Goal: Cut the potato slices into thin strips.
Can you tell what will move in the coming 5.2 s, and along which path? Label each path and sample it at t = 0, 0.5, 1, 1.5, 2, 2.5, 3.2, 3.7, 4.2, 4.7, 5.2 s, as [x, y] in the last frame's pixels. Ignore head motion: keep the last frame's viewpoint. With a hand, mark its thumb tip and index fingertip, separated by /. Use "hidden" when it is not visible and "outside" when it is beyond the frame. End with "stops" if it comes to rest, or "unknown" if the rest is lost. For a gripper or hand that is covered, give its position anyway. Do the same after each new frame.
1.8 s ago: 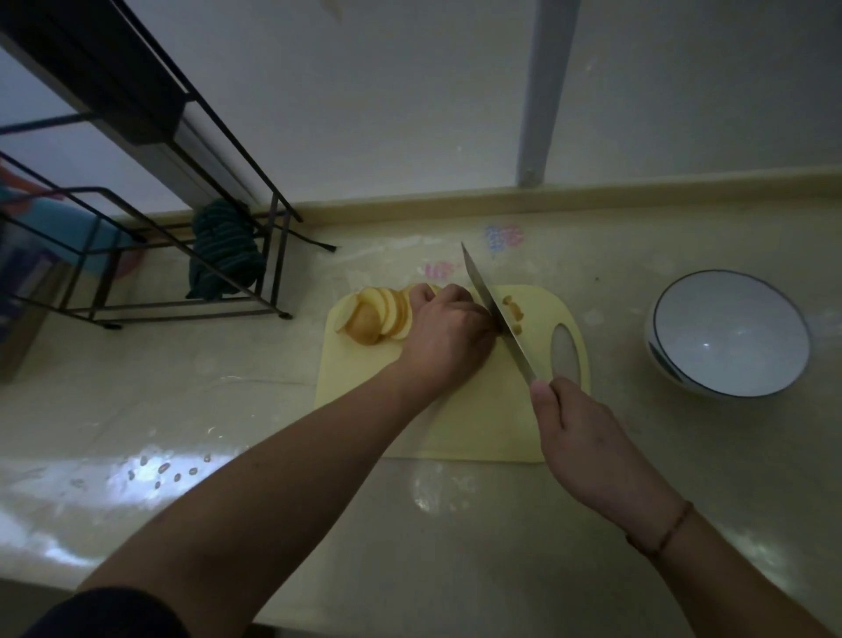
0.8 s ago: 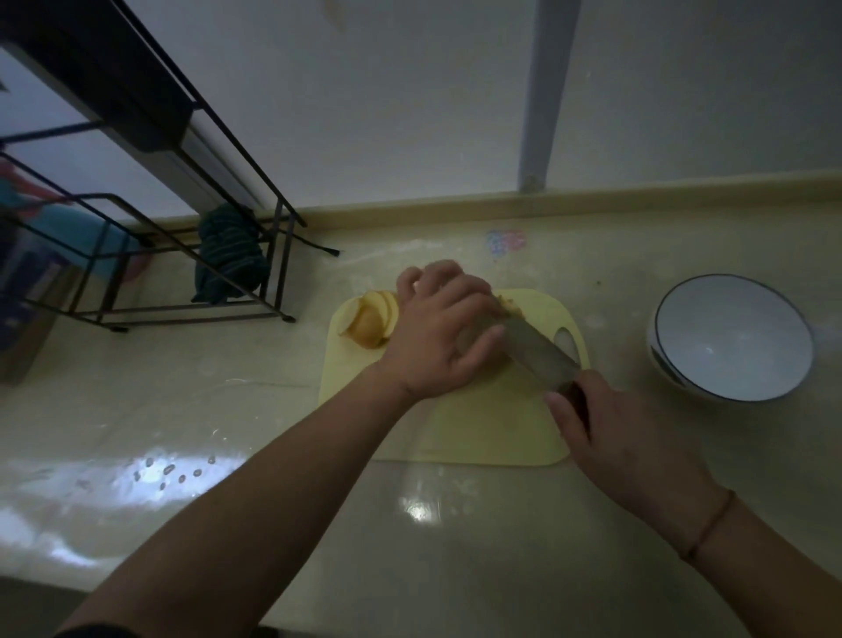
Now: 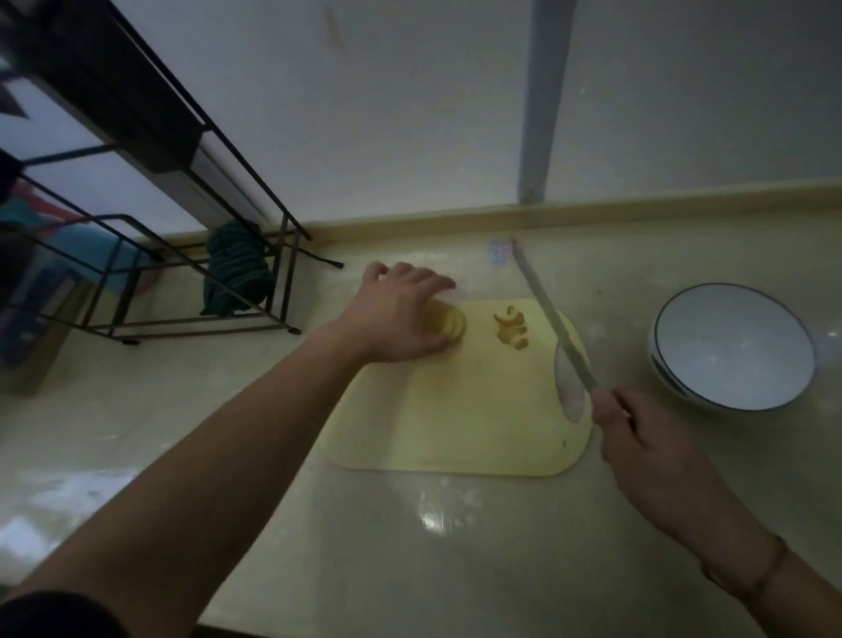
steel cleaver knife: [563, 333] [534, 333] [531, 338] [524, 346] [510, 349] [517, 390] [510, 374] [522, 379] [520, 384] [515, 378] [520, 384]
small stack of potato slices: hidden hidden hidden hidden [478, 379] [475, 379] [481, 363] [491, 367] [496, 371] [497, 371] [491, 368]
left hand: [451, 331]/[449, 281] [467, 336]/[469, 300] [458, 340]/[449, 310] [462, 331]/[458, 306] [492, 393]/[468, 366] [486, 395]/[463, 367] [492, 378]/[474, 348] [488, 382]/[482, 359] [491, 382]/[490, 362] [488, 386]/[494, 366] [489, 380]/[482, 353]
right hand: [594, 396]/[589, 427] [572, 391]/[573, 429] [572, 395]/[568, 431] [563, 403]/[562, 436] [547, 402]/[546, 432] [555, 438]/[556, 475] [538, 413]/[541, 452] [553, 420]/[555, 459] [552, 431]/[556, 473] [544, 422]/[550, 465] [553, 423]/[554, 466]

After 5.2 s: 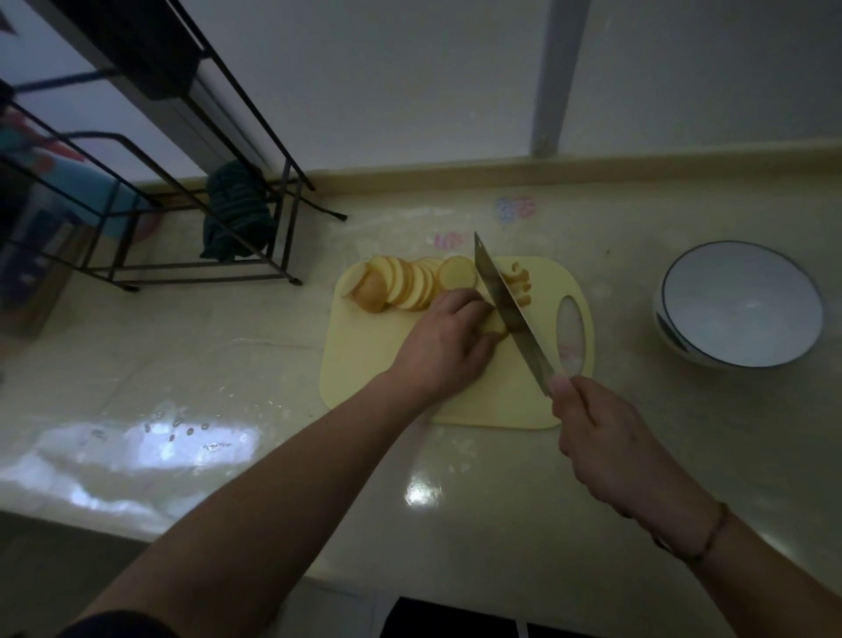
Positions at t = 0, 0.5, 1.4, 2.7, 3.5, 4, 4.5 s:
steel cleaver knife: [521, 334] [524, 340] [520, 344] [522, 360] [520, 352] [518, 363] [512, 353]
left hand: [490, 334]/[484, 309] [482, 347]/[482, 320] [487, 339]/[493, 322] [486, 338]/[488, 321] [481, 336]/[483, 328] stops
right hand: [553, 372]/[550, 415] [556, 386]/[557, 431] [553, 386]/[554, 432] [566, 417]/[570, 460] [556, 395]/[561, 443] [566, 420]/[574, 466] [550, 398]/[555, 443]

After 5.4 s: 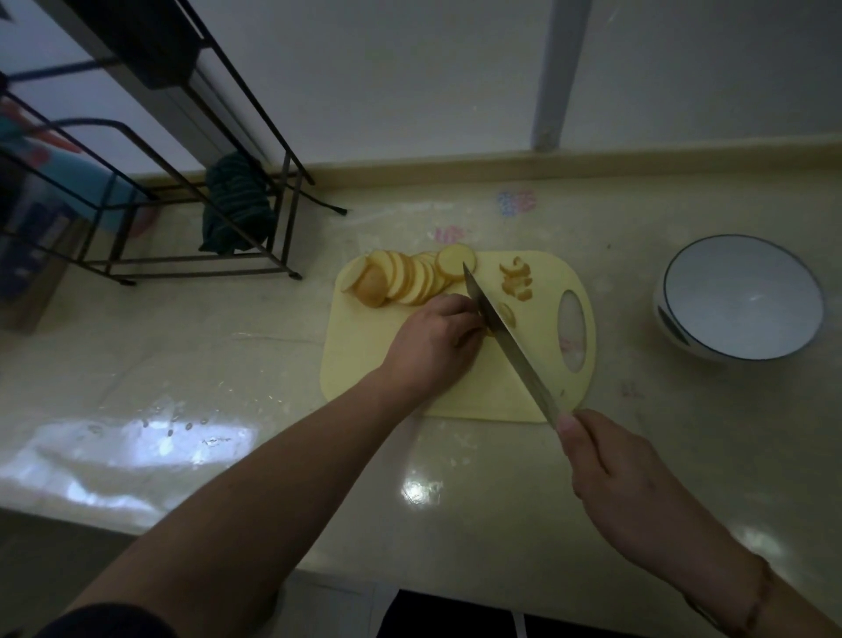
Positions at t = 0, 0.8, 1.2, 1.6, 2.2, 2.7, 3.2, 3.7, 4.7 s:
steel cleaver knife: [520, 359] [521, 350] [515, 356] [509, 352] [505, 348] [512, 361] [504, 373] [549, 369] [571, 335]
left hand: [477, 331]/[481, 324] [477, 330]/[479, 326] [473, 332]/[476, 326] [473, 329]/[478, 327] [465, 314]/[470, 301] [542, 320]/[470, 314] [539, 281]/[483, 294] [446, 323]/[438, 318] [483, 334]/[511, 299]
right hand: [566, 419]/[572, 465] [560, 393]/[564, 441] [553, 406]/[565, 456] [548, 397]/[555, 445] [538, 391]/[549, 436] [533, 389]/[543, 431] [544, 425]/[554, 472] [598, 422]/[589, 472] [619, 381]/[602, 430]

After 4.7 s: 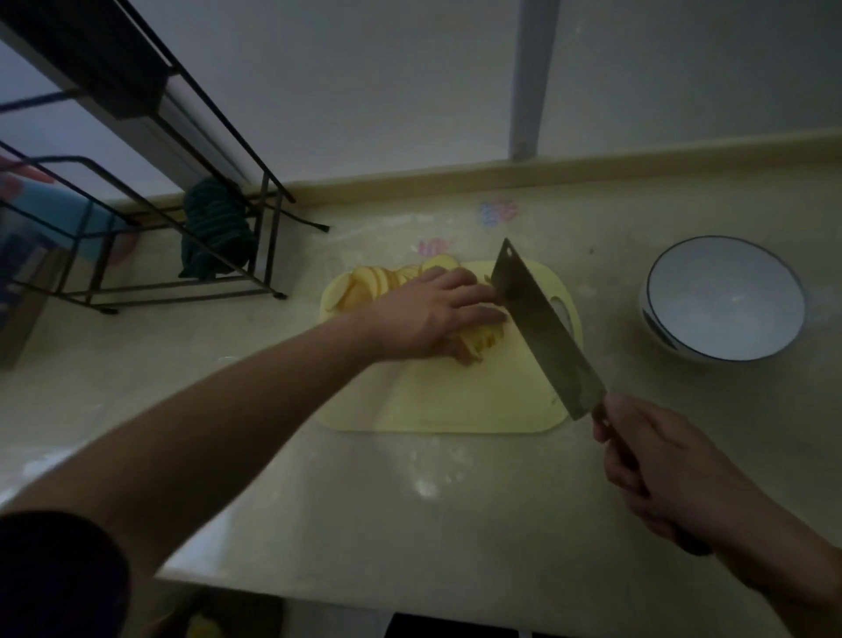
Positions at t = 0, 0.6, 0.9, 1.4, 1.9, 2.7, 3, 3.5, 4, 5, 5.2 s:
steel cleaver knife: [556, 346] [528, 344] [518, 367] [512, 359] [515, 357] [512, 359] [516, 354] [515, 360] [507, 359] [496, 347] [498, 348]
left hand: [471, 346]/[497, 309] [474, 350]/[483, 329] [481, 354]/[484, 326] [480, 355]/[469, 339] [472, 349]/[460, 326] [478, 390]/[465, 325] [497, 378]/[467, 307] [464, 362]/[448, 310] [462, 355]/[460, 319] [468, 340]/[466, 313] [468, 340]/[466, 312]
right hand: [606, 391]/[593, 441] [575, 387]/[574, 435] [559, 418]/[555, 459] [551, 414]/[545, 452] [558, 410]/[551, 449] [557, 414]/[553, 452] [563, 409]/[555, 448] [558, 421]/[554, 457] [540, 419]/[538, 458] [523, 391]/[527, 429] [523, 387]/[527, 428]

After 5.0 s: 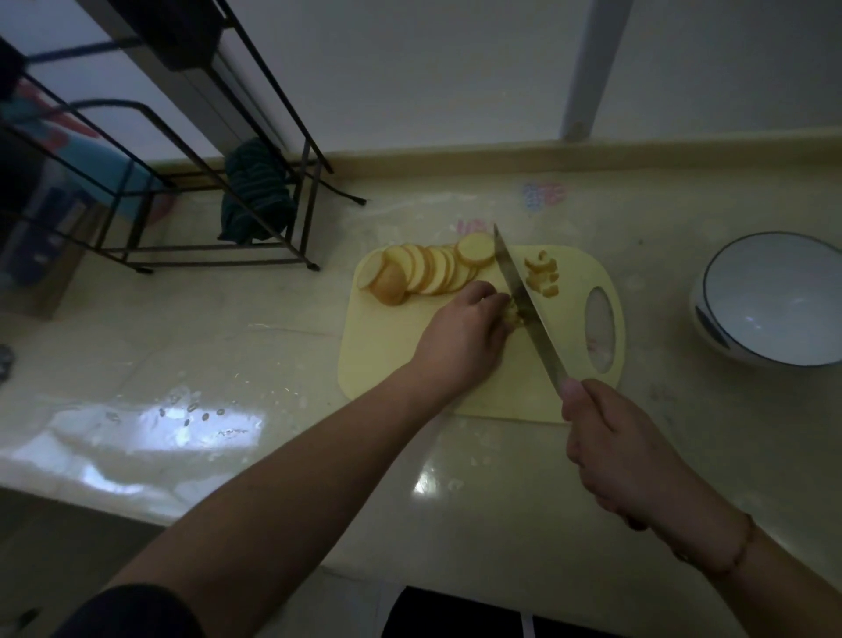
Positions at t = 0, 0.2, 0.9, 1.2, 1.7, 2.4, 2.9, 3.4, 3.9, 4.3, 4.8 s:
steel cleaver knife: [538, 332] [540, 332] [544, 334] [544, 334] [539, 344] [538, 337] [536, 331] [548, 338] [531, 343] [532, 348] [530, 340]
left hand: [503, 324]/[502, 296] [503, 324]/[502, 295] [502, 332]/[500, 319] [505, 329]/[503, 319] [508, 324]/[507, 320] [506, 322]/[505, 315] [505, 324]/[505, 316] [510, 321]/[506, 315] [499, 328]/[499, 317] [500, 326]/[503, 317] [500, 325]/[497, 324]
right hand: [567, 377]/[562, 417] [565, 374]/[563, 416] [572, 380]/[568, 423] [571, 382]/[573, 430] [569, 395]/[571, 443] [564, 384]/[566, 428] [563, 379]/[567, 426] [585, 389]/[582, 437] [567, 401]/[573, 448] [567, 408]/[571, 455] [563, 390]/[564, 435]

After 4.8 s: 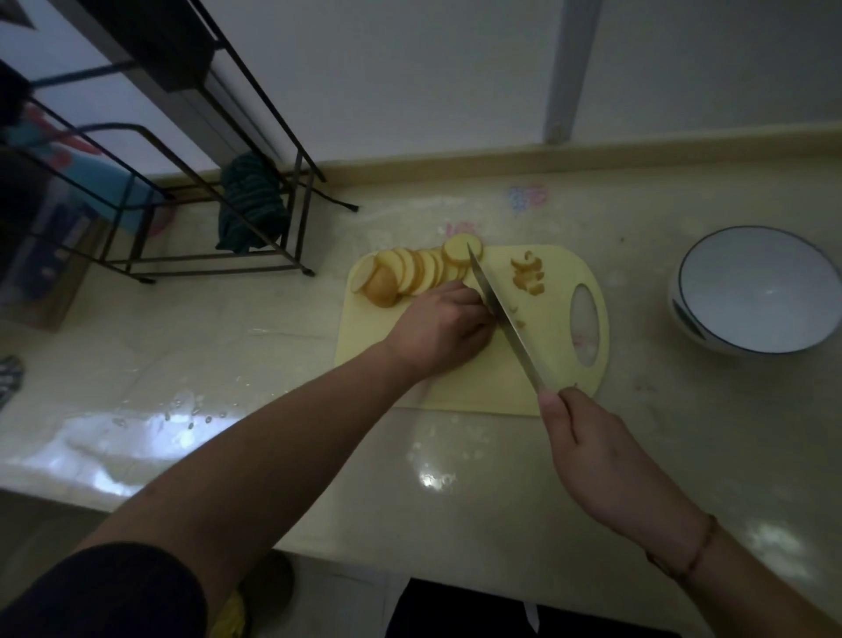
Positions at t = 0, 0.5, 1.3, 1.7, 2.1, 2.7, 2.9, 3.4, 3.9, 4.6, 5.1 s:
steel cleaver knife: [513, 337] [533, 336] [514, 347] [507, 336] [525, 333] [506, 346] [509, 349] [503, 336] [531, 343] [505, 356] [500, 355]
left hand: [488, 324]/[486, 323] [488, 324]/[487, 319] [484, 323]/[483, 320] [481, 326]/[484, 320] [484, 322]/[482, 319] [477, 326]/[479, 316] [477, 326]/[484, 315] [478, 325]/[482, 317] [481, 326]/[481, 321] [464, 327]/[460, 320] [470, 328]/[473, 320]
right hand: [544, 383]/[548, 426] [568, 380]/[568, 428] [552, 405]/[562, 449] [539, 389]/[548, 431] [565, 377]/[563, 422] [548, 405]/[555, 446] [551, 412]/[557, 449] [538, 384]/[544, 426] [571, 387]/[567, 430] [548, 411]/[557, 453] [538, 409]/[549, 449]

